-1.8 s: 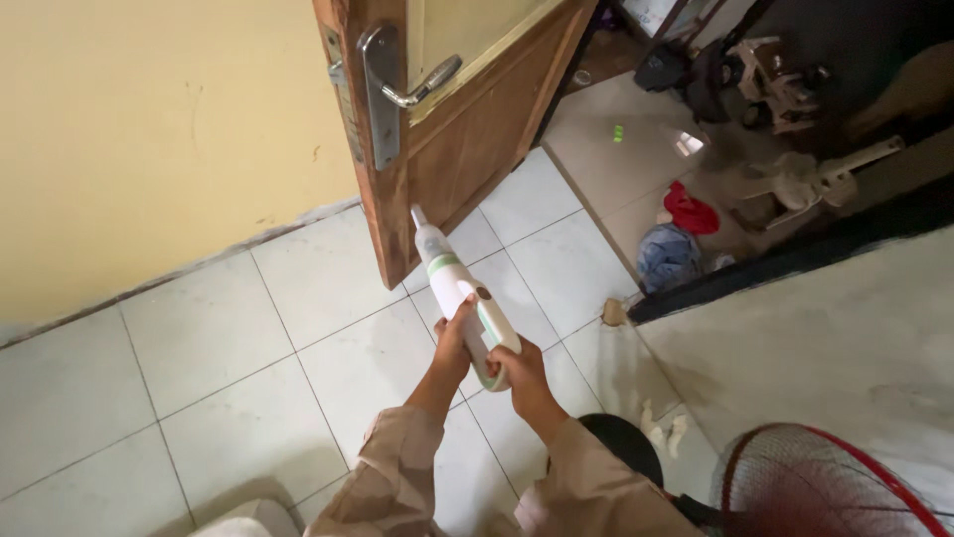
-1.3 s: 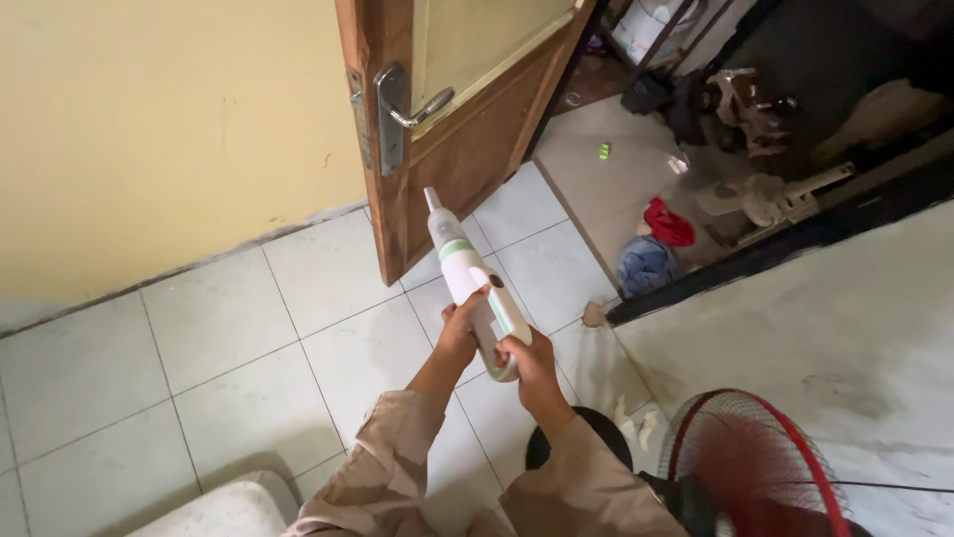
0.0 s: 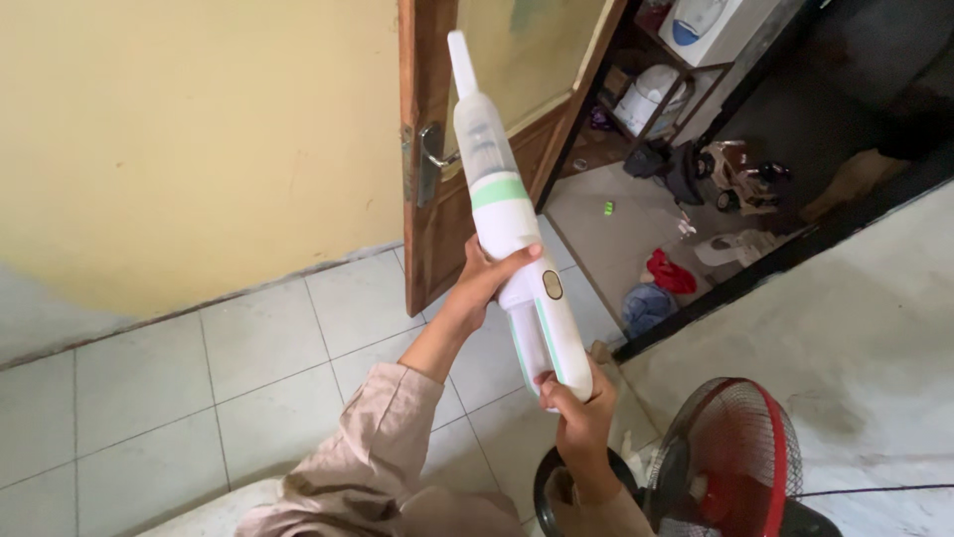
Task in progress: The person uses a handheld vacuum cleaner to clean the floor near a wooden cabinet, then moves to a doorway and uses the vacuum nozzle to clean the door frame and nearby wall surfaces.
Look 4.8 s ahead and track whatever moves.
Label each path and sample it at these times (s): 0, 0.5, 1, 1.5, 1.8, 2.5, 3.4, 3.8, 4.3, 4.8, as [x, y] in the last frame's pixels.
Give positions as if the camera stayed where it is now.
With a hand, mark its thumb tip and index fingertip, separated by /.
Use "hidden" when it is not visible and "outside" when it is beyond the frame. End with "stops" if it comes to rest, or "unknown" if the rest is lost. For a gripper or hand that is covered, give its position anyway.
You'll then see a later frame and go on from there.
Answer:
white and green handheld vacuum cleaner: [507, 224] [489, 192] [501, 192] [485, 180] [485, 172] [478, 169] [504, 131] [532, 103] [545, 94] [573, 38]
wooden door with metal handle: [514, 119] [514, 119] [514, 119] [514, 119] [514, 119] [514, 119] [630, 74] [717, 95] [730, 110] [719, 107]
left hand: [535, 249]/[492, 231] [497, 205]/[474, 192] [513, 209]/[476, 178] [490, 202]/[468, 168] [481, 196]/[469, 162] [464, 190]/[472, 155] [504, 139]/[497, 123] [532, 126]/[522, 102] [542, 111]/[548, 103] [567, 60]/[579, 49]
right hand: [552, 387]/[548, 359] [504, 357]/[518, 323] [565, 285]/[553, 266] [496, 129]/[524, 86] [496, 89]/[528, 39] [497, 86]/[555, 31] [523, 40]/outside [570, 7]/outside outside outside

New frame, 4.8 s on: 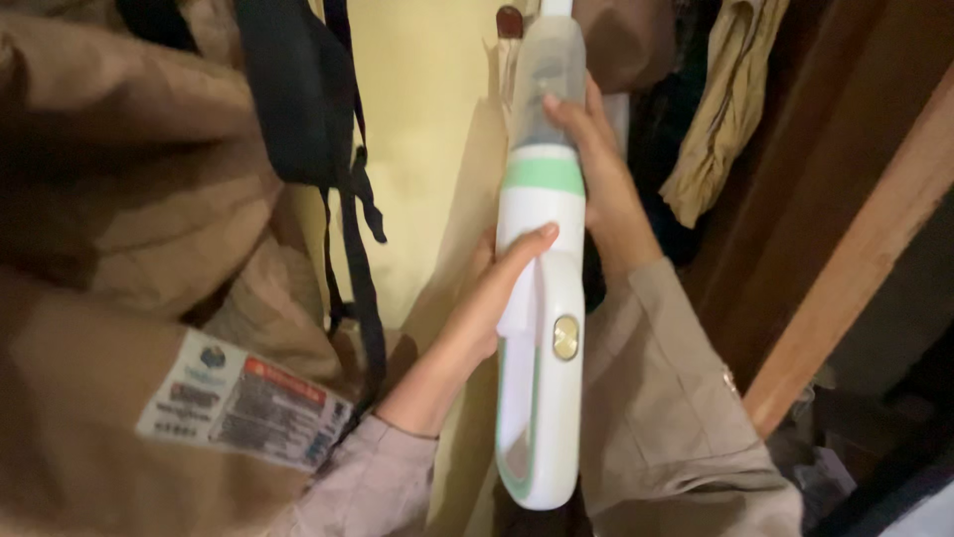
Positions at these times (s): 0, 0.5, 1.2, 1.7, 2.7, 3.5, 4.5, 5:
white and green handheld vacuum cleaner: [541, 213] [602, 163] [625, 197] [623, 218] [643, 374] [617, 436] [622, 474] [619, 473]
wooden door with metal handle: [812, 224] [947, 250] [667, 414] stops
blue plastic string: hidden hidden outside [862, 11] [607, 303] stops
left hand: [548, 232]/[547, 222] [608, 174]/[601, 174] [629, 199]/[631, 220] [620, 221]/[619, 235] [612, 393]/[648, 365] outside/[513, 450] outside outside
right hand: [553, 103]/[562, 57] [643, 0]/[628, 15] [715, 13]/outside [747, 26]/outside [789, 173]/[771, 147] [851, 293]/[844, 281] [768, 362]/[788, 352] [791, 391]/[789, 371]

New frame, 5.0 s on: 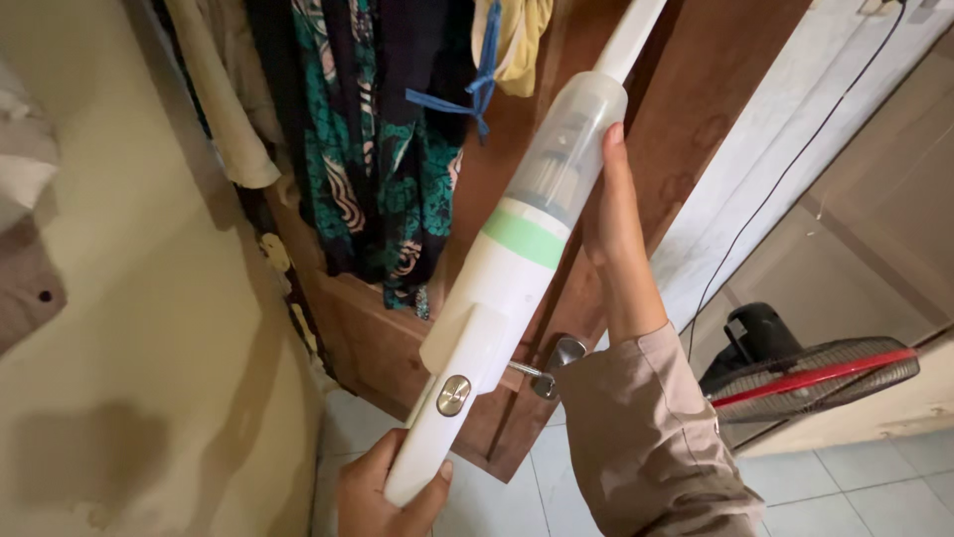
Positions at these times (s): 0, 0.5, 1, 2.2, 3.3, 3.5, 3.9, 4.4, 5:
white and green handheld vacuum cleaner: [507, 268] [506, 272] [512, 275] [519, 270] [531, 263] [536, 254] [537, 271] [530, 290] [535, 305]
wooden door with metal handle: [477, 201] [477, 201] [477, 201] [477, 201] [477, 201] [477, 201] [517, 192] [492, 197] [481, 203]
left hand: [441, 469]/[433, 439] [451, 465]/[446, 439] [456, 464]/[451, 444] [461, 415]/[454, 402] [478, 406]/[465, 397] [486, 397]/[473, 389] [490, 406]/[483, 392] [498, 419]/[490, 403] [511, 436]/[499, 412]
right hand: [620, 129]/[576, 118] [607, 131]/[593, 112] [610, 138]/[607, 119] [612, 160]/[621, 139] [621, 159]/[625, 140] [625, 152]/[626, 132] [623, 212]/[615, 205] [540, 312]/[540, 298] [581, 286]/[550, 279]

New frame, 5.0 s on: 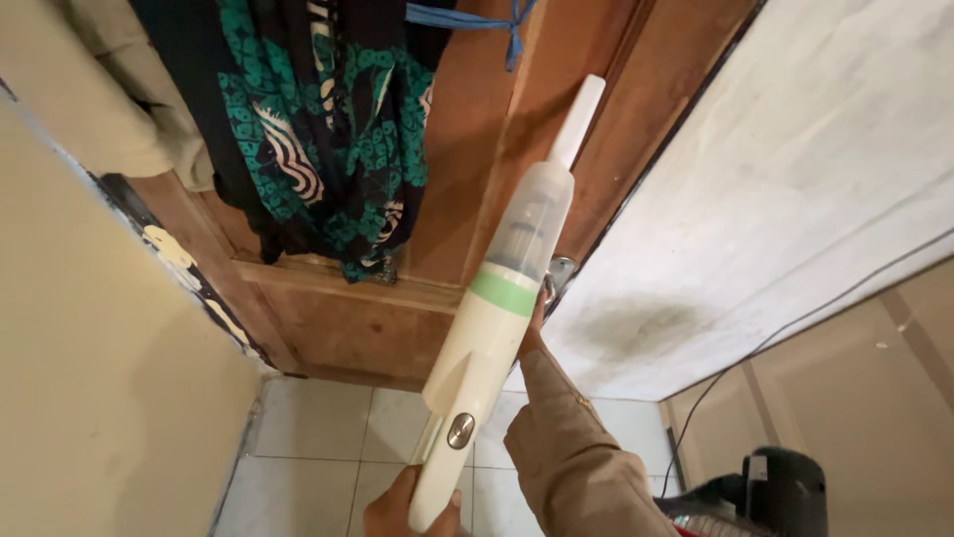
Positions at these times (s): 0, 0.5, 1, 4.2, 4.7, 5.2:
wooden door with metal handle: [440, 172] [441, 178] [451, 175] [463, 186] [466, 190] [492, 187]
left hand: [450, 486]/[438, 450] [476, 475]/[461, 450] [472, 470]/[458, 450] unknown
right hand: [547, 278]/[515, 265] [546, 255]/[523, 243] [506, 263]/[512, 246] [531, 262]/[541, 259] [526, 260]/[515, 266] [532, 256]/[513, 250]

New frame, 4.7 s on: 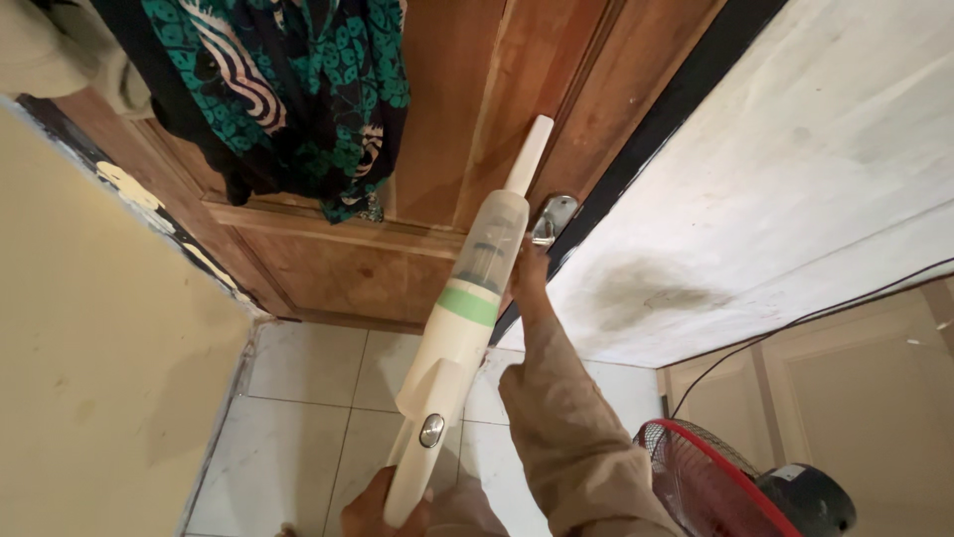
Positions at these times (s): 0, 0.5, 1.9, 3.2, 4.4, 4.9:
white and green handheld vacuum cleaner: hidden [463, 320] [451, 323] [460, 263] [478, 259] [478, 270]
wooden door with metal handle: [435, 149] [407, 159] [407, 159] [407, 159] [414, 151] [416, 152]
right hand: [523, 228]/[511, 234] [510, 231]/[495, 221] [483, 250]/[460, 251] [541, 182]/[500, 170] [492, 269]/[499, 264] [498, 258]/[481, 251]

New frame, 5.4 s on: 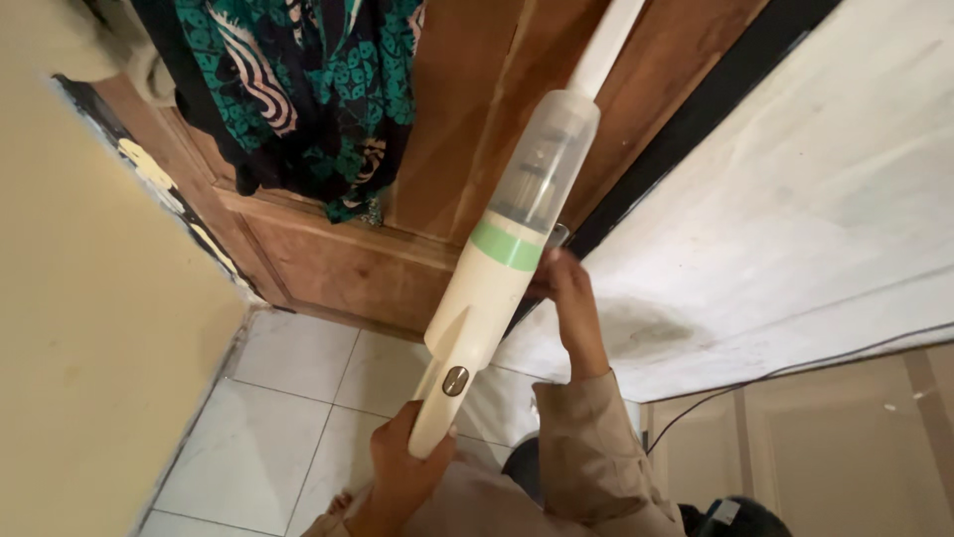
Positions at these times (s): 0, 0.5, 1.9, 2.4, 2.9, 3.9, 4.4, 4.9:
white and green handheld vacuum cleaner: [492, 277] [466, 298] [454, 309] [447, 316] [439, 316] [454, 326] [462, 331] [459, 340]
left hand: [449, 424]/[438, 410] [424, 447]/[413, 426] [430, 455]/[414, 442] [435, 451]/[416, 441] [442, 443]/[434, 434] [458, 417]/[467, 425] [468, 417]/[474, 421] [482, 431]/[475, 423]
right hand: [558, 254]/[532, 259] [496, 247]/[517, 216] [477, 258]/[486, 241] [458, 269]/[444, 273] [450, 266]/[433, 272] [462, 278]/[444, 287] [472, 283]/[453, 289] [518, 263]/[509, 257]

